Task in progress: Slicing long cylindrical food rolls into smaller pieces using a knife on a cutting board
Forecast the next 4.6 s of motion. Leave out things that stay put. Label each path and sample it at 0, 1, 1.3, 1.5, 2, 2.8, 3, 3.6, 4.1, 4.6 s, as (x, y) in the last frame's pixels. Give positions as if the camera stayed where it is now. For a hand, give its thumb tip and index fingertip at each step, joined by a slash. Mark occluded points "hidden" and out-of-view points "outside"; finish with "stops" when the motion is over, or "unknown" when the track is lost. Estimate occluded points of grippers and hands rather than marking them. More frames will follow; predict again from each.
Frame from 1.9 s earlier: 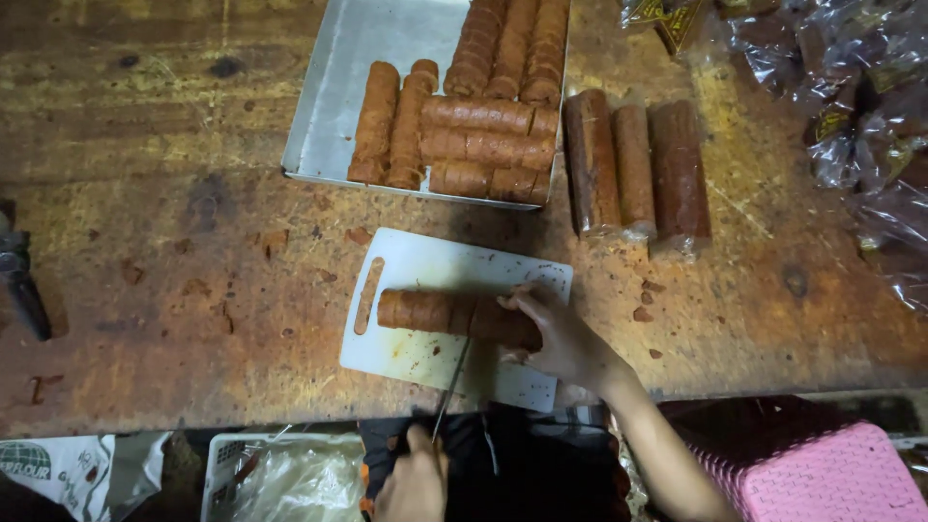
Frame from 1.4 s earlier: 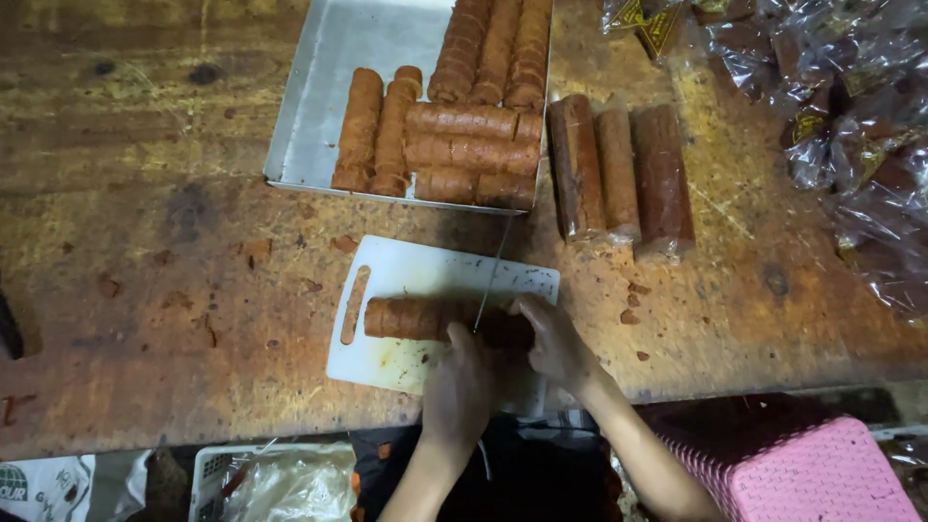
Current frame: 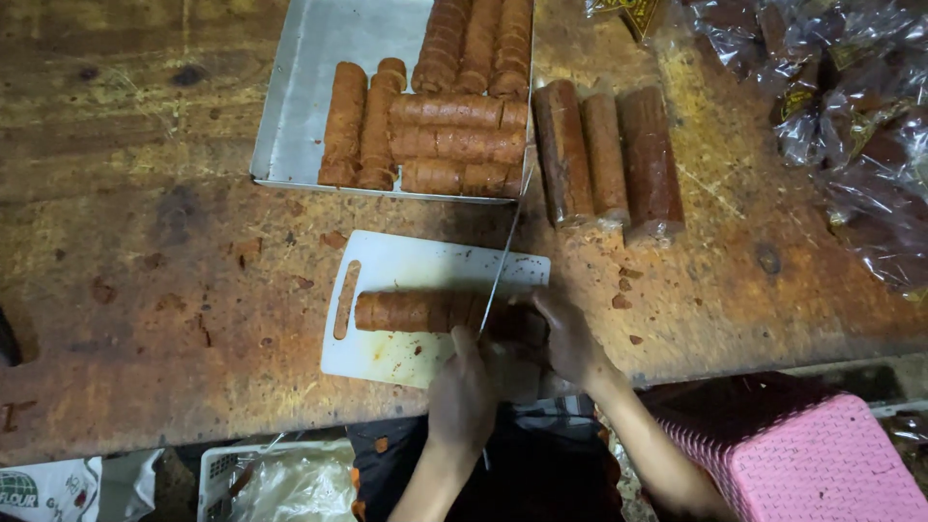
kitchen knife with white handle: (496, 283) (464, 406) (487, 327) (520, 290) (508, 328) (297, 356) (272, 319) (239, 284) (243, 272) (248, 260)
brown food roll: (442, 313) (444, 317) (444, 315) (444, 313) (444, 316) (441, 313) (435, 313) (312, 182) (290, 116) (292, 113)
left hand: (470, 368)/(469, 344) (419, 464)/(457, 487) (475, 390)/(461, 366) (505, 355)/(492, 357) (503, 395)/(482, 386) (322, 397)/(302, 417) (311, 371)/(259, 380) (330, 235)/(249, 180) (273, 163)/(252, 146) (273, 293)/(268, 287)
right hand: (543, 312)/(510, 306) (514, 357)/(518, 312) (521, 347)/(523, 307) (575, 334)/(532, 314) (523, 345)/(527, 320) (524, 346)/(520, 311) (501, 348)/(491, 292) (333, 116)/(287, 112) (292, 80)/(246, 3) (621, 153)/(654, 126)

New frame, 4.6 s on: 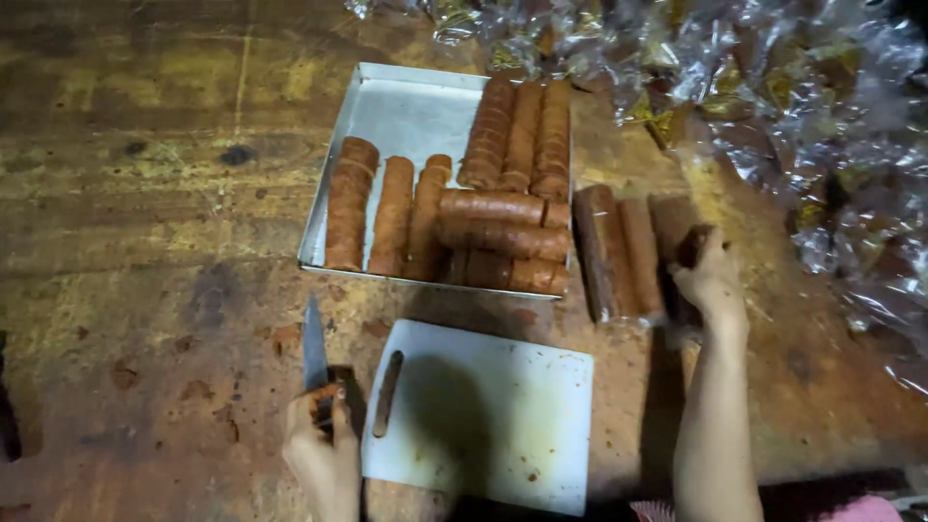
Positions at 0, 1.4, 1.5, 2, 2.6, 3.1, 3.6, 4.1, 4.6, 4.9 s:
kitchen knife with white handle: (315, 370) (314, 496) (314, 496) (314, 496) (314, 496) (343, 489) (440, 407) (434, 480) outside (447, 455)
dark brown food roll: (682, 258) (514, 412) (503, 409) (492, 403) (503, 414) (500, 410) stops
clear plastic wrapper: (682, 264) (461, 453) (448, 462) outside hidden hidden hidden hidden hidden hidden
left hand: (335, 403)/(329, 396) (425, 492)/(455, 463) (406, 518)/(425, 470) outside outside (360, 501)/(352, 506) (439, 442)/(426, 449) outside outside (438, 494)/(425, 494)
right hand: (672, 266)/(703, 243) (528, 425)/(498, 372) (505, 425)/(477, 369) (484, 450)/(457, 388) (458, 464)/(442, 402) (458, 453)/(451, 409) (487, 431)/(459, 406) (455, 438)/(458, 407) (460, 464)/(457, 404) (488, 444)/(480, 394)

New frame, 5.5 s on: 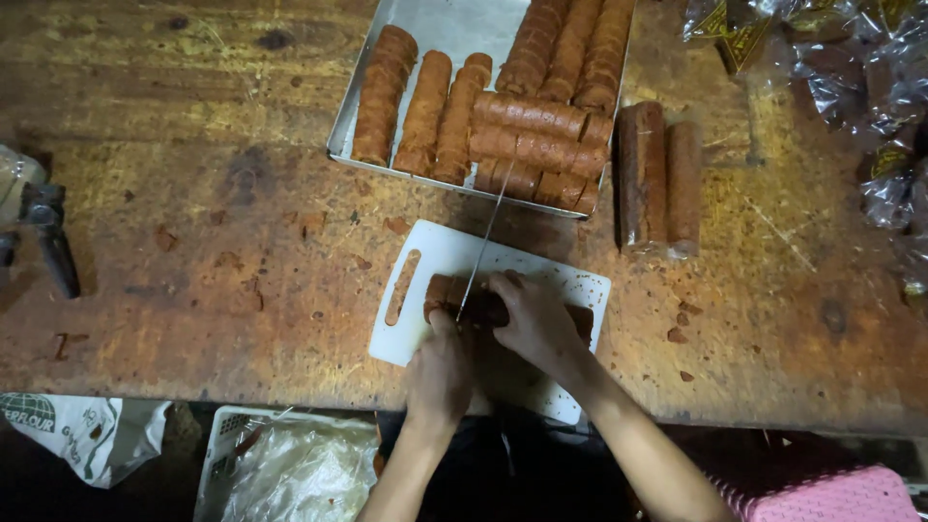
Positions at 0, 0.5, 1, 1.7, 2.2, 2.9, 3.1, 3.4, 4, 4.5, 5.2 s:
kitchen knife with white handle: (477, 264) (448, 355) (438, 389) (507, 273) (486, 333) (466, 390) (501, 327) (540, 285) (524, 340) (477, 406) (566, 288)
left hand: (461, 334)/(447, 333) (435, 424)/(422, 437) (430, 436)/(405, 444) (486, 330)/(468, 337) (464, 395)/(452, 401) (444, 435)/(428, 448) (462, 390)/(457, 388) (516, 340)/(490, 337) (478, 401)/(458, 390) (446, 469)/(419, 484) (521, 346)/(504, 348)
right hand: (500, 321)/(487, 285) (477, 327)/(490, 292) (486, 359)/(488, 291) (530, 331)/(514, 290) (500, 340)/(514, 292) (510, 359)/(513, 295) (521, 350)/(526, 299) (567, 331)/(539, 299) (523, 343)/(538, 301) (521, 359)/(537, 299) (590, 332)/(555, 305)

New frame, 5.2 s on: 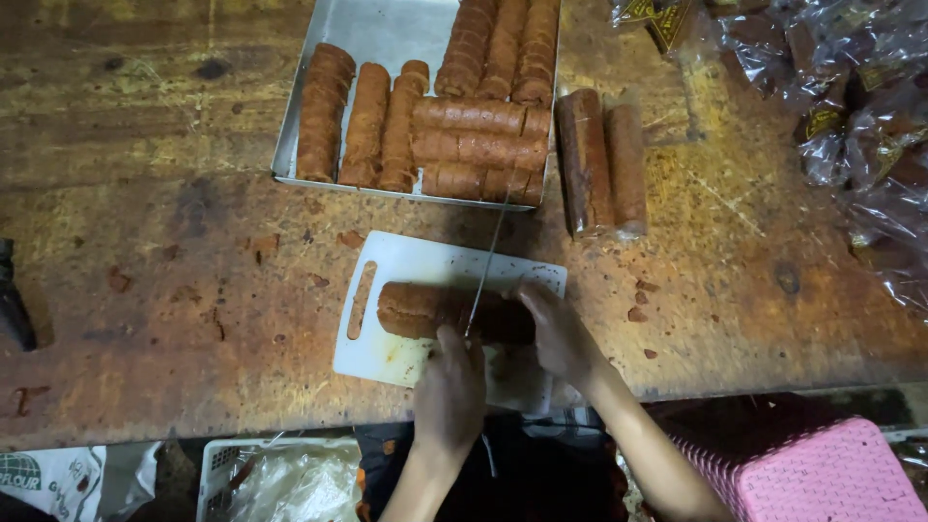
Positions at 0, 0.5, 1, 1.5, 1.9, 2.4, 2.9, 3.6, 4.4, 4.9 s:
kitchen knife with white handle: (481, 283) (472, 332) (447, 406) (478, 323) (507, 284) (488, 347) (465, 411) (526, 292) (488, 395) (509, 359)
left hand: (475, 345)/(459, 349) (462, 400)/(450, 404) (437, 472)/(413, 493) (457, 391)/(451, 375) (495, 342)/(484, 348) (470, 411)/(460, 428) (463, 447)/(440, 470) (508, 356)/(498, 352) (473, 457)/(451, 474) (485, 412)/(473, 405)
right hand: (544, 323)/(506, 300) (499, 345)/(509, 305) (492, 348)/(508, 298) (522, 351)/(515, 303) (552, 346)/(531, 313) (512, 345)/(526, 307) (512, 356)/(531, 309) (571, 349)/(546, 319) (530, 341)/(542, 307) (545, 356)/(548, 316)

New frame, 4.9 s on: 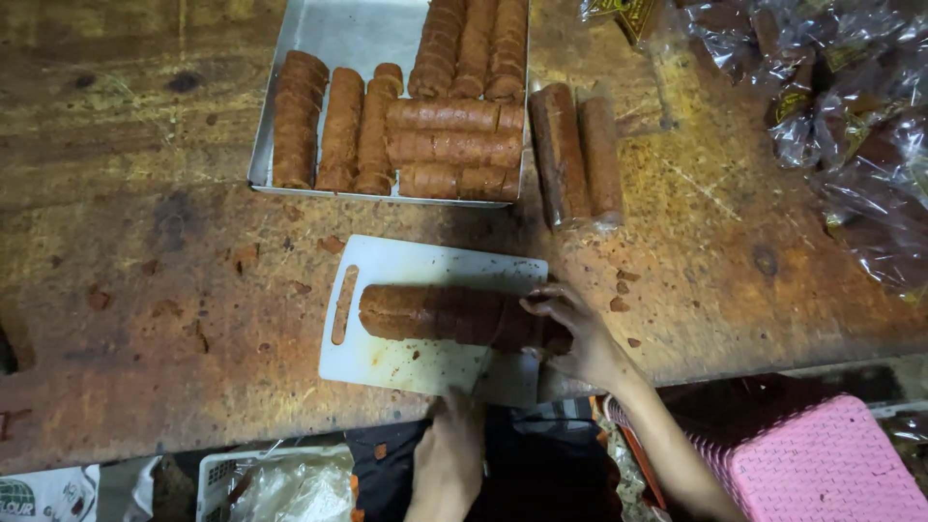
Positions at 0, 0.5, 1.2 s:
kitchen knife with white handle: (490, 355) (520, 291) (493, 376)
left hand: (468, 409)/(457, 403) (514, 349)/(495, 350) (481, 422)/(458, 424)
right hand: (522, 350)/(523, 309) (571, 345)/(535, 313) (520, 338)/(527, 313)

